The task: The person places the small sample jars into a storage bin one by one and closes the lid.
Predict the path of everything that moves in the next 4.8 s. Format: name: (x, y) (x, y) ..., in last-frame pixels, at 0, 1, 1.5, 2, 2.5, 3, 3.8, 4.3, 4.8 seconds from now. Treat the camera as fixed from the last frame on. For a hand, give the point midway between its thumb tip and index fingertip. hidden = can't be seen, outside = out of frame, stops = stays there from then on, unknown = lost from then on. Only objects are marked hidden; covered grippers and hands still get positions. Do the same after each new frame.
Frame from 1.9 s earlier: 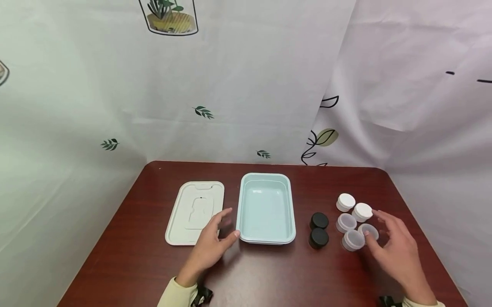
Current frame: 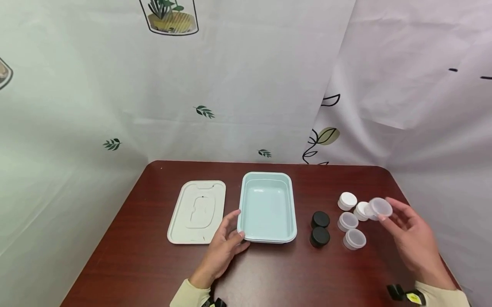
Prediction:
small clear plastic jar: (378, 209) (265, 184) (256, 188) stops
right hand: (380, 208) (264, 183) (255, 188) (252, 190) (254, 189) (262, 182) (343, 210) (367, 238) (359, 243)

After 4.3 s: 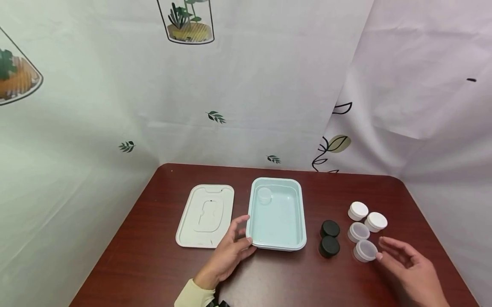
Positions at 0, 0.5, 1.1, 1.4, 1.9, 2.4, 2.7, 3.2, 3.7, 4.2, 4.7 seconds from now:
small clear plastic jar: (365, 251) (365, 251) (371, 250) (368, 233) (324, 204) (285, 190) (270, 198) (263, 205) stops
right hand: (378, 247) (370, 252) (375, 251) (373, 236) (326, 205) (285, 191) (270, 197) (263, 206) (262, 209) (266, 201) (291, 188)

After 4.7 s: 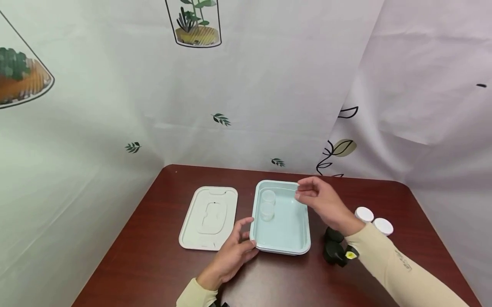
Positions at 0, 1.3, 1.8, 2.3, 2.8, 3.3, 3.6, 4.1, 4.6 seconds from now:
small clear plastic jar: (364, 237) (364, 237) (363, 236) (363, 236) (371, 233) (361, 217) (342, 204) (300, 202) (271, 216)
right hand: (295, 191) (369, 232) (366, 239) (367, 239) (378, 236) (367, 216) (346, 202) (302, 201) (270, 216)

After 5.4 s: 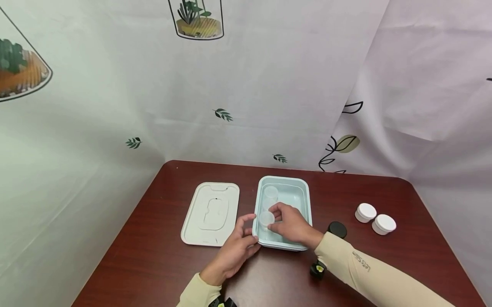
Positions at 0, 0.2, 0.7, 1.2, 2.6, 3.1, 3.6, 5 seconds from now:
small black jar: (336, 248) (336, 248) (336, 248) (336, 248) (336, 248) (336, 249) (335, 249) (296, 219)
right hand: (266, 222) (267, 223) (268, 223) (276, 210) (346, 241) (338, 248) (337, 250) (296, 218)

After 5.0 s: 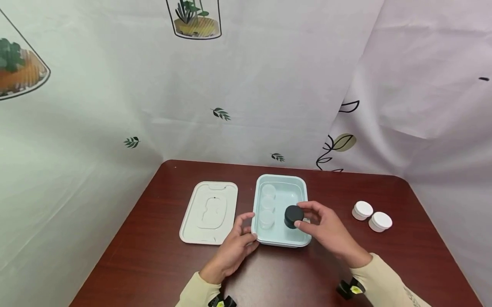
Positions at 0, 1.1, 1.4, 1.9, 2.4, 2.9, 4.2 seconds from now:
small black jar: (294, 217) (269, 228) (268, 228) (265, 229) stops
right hand: (294, 216) (268, 232) (266, 232) (263, 233) (263, 233) (262, 234) (305, 192)

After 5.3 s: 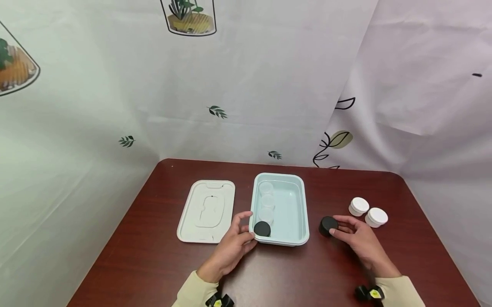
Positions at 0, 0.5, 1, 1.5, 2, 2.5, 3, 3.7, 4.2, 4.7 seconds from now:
small black jar: (328, 226) (327, 225) (327, 209) (304, 189) (285, 184) (280, 186) (279, 189) stops
right hand: (330, 227) (329, 225) (330, 207) (307, 188) (286, 181) (280, 185) (281, 189) (283, 191) (282, 187) (298, 178)

